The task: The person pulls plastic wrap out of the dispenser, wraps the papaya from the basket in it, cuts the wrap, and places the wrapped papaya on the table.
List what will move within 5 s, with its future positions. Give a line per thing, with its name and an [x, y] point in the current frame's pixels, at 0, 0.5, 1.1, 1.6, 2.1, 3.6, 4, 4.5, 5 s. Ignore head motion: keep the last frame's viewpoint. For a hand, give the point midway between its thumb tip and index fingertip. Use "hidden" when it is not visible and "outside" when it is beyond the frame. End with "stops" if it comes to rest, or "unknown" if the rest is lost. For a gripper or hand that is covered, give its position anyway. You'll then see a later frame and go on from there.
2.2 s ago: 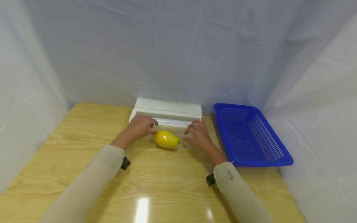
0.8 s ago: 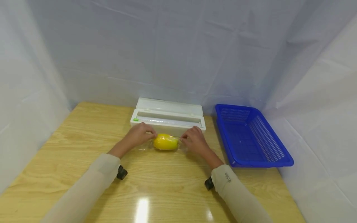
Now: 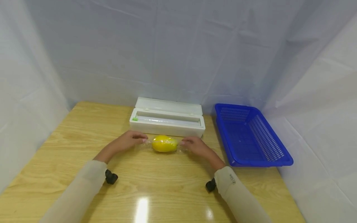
yellow papaya: [165, 144] [165, 144] [165, 143] [165, 143] [168, 150] [171, 153] stops
clear plastic wrap sheet: [165, 144] [165, 144] [165, 143] [165, 143] [169, 150] [169, 159] [169, 156] stops
left hand: [144, 137] [144, 139] [139, 134] [157, 138] [161, 141] [168, 145] stops
right hand: [176, 141] [178, 142] [179, 140] [165, 142] [167, 147] [165, 172] [166, 164] [167, 155] [166, 152]

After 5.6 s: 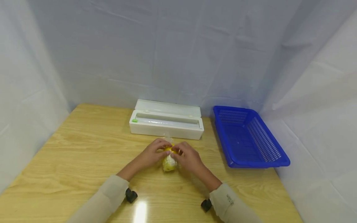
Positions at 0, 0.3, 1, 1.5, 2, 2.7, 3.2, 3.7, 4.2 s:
right hand: [167, 151] [168, 152] [169, 155] [168, 155] [169, 153] [172, 145] [175, 151] [174, 157] unknown

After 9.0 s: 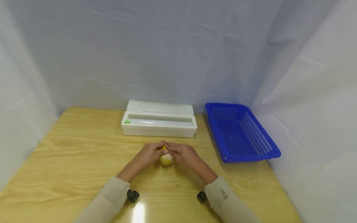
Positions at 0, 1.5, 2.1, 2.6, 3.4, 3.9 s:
yellow papaya: [166, 155] [158, 152] [167, 152] stops
clear plastic wrap sheet: [166, 156] [158, 153] [167, 152] stops
left hand: [164, 145] [152, 146] [157, 150] [161, 148] stops

